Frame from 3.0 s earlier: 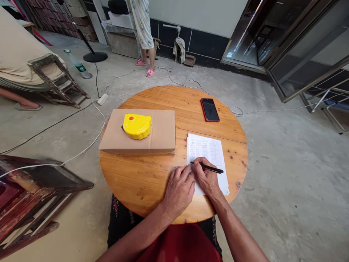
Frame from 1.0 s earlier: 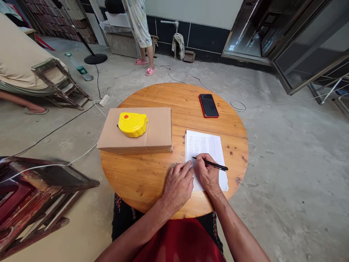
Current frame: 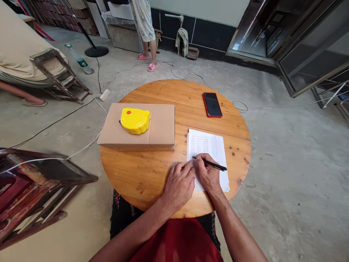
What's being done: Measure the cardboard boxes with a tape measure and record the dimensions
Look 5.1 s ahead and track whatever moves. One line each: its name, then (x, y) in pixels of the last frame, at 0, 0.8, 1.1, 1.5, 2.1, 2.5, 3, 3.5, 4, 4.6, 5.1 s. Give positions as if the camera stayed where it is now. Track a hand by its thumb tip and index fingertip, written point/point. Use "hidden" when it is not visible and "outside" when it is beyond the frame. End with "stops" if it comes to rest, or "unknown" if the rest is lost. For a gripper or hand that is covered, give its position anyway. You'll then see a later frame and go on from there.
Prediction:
black pen: (210, 163) (209, 163) (210, 163) (212, 163) (211, 164) (210, 164) (214, 163) (212, 163) (212, 164) (221, 163) (216, 161)
right hand: (198, 157)/(196, 160) (198, 157)/(196, 161) (199, 157)/(197, 161) (200, 157)/(198, 160) (199, 157)/(197, 161) (200, 157)/(198, 161) (202, 156)/(200, 160) (201, 157)/(198, 160) (201, 157)/(198, 160) (208, 154)/(206, 157) (214, 158)/(209, 147)

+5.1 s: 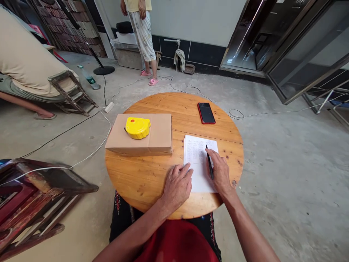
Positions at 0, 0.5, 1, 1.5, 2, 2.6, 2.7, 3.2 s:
black pen: (209, 162) (203, 156) stops
yellow tape measure: (137, 127) (137, 127) (137, 127) (137, 127) (137, 127) (136, 123) (142, 123) (188, 142)
brown cardboard box: (140, 134) (140, 134) (140, 134) (140, 134) (140, 134) (142, 134) (146, 133) (148, 147)
left hand: (189, 179)/(194, 170) (186, 179)/(192, 175) (188, 194)/(190, 181) (188, 189)/(190, 178) (156, 193)/(161, 185) (108, 135)/(103, 128) (113, 130)/(111, 124) (115, 154)/(113, 143)
right hand: (209, 160)/(204, 150) (220, 172)/(216, 163) (219, 178)/(216, 168) (221, 176)/(219, 167) (204, 168)/(203, 160) (132, 133)/(135, 115) (135, 128)/(142, 114) (189, 139)/(185, 134)

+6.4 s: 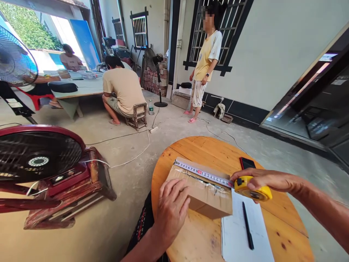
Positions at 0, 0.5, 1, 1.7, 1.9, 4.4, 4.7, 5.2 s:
yellow tape measure: (252, 188) (256, 190) (255, 190) outside outside hidden hidden (209, 243)
brown cardboard box: (200, 188) (199, 189) (199, 189) (196, 176) (197, 177) (195, 175) stops
left hand: (185, 194)/(191, 190) (185, 197)/(191, 191) (185, 197)/(191, 192) (192, 187)/(196, 184) (190, 188)/(195, 186) (191, 168)/(193, 162) (182, 185)/(186, 180) (180, 185)/(185, 181)
right hand: (248, 187)/(231, 182) (256, 191)/(236, 187) (255, 192)/(236, 188) (257, 248)/(235, 238) (249, 251)/(227, 244) unknown

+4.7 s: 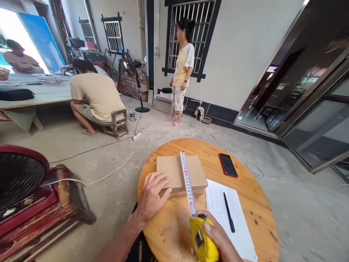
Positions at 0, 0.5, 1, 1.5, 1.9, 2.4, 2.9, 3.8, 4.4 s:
yellow tape measure: hidden (196, 234) (196, 238) (195, 233) (196, 236) (196, 238) (197, 239) outside (195, 208)
left hand: (168, 187)/(172, 181) (166, 187)/(171, 182) (166, 187)/(171, 182) (166, 187)/(171, 182) (166, 187)/(171, 182) (166, 187)/(171, 182) (166, 187)/(171, 182) (172, 184)/(167, 177) (175, 202)/(179, 194)

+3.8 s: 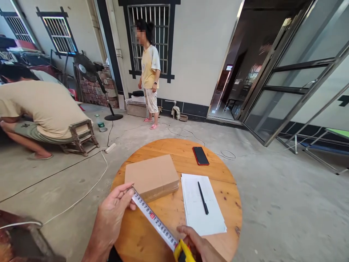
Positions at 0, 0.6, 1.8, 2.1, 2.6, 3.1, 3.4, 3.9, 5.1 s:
black pen: (203, 197) (203, 197) (202, 198) (201, 195) (225, 196) (217, 203) (211, 202) (206, 202) (204, 202)
yellow tape measure: (184, 253) (162, 206) (145, 173) stops
left hand: (134, 190)/(133, 185) (140, 207)/(145, 198) (121, 206)/(107, 193) (185, 244)/(194, 239) (197, 227)/(201, 220) (192, 228)/(198, 221) (193, 227)/(197, 216) stops
right hand: outside/(175, 236) (165, 220)/(152, 193) (199, 191)/(195, 189) (203, 201)/(201, 192) (223, 199)/(224, 193) (210, 197)/(206, 199) (201, 197)/(199, 200) (196, 198)/(195, 202) (194, 198)/(193, 203)

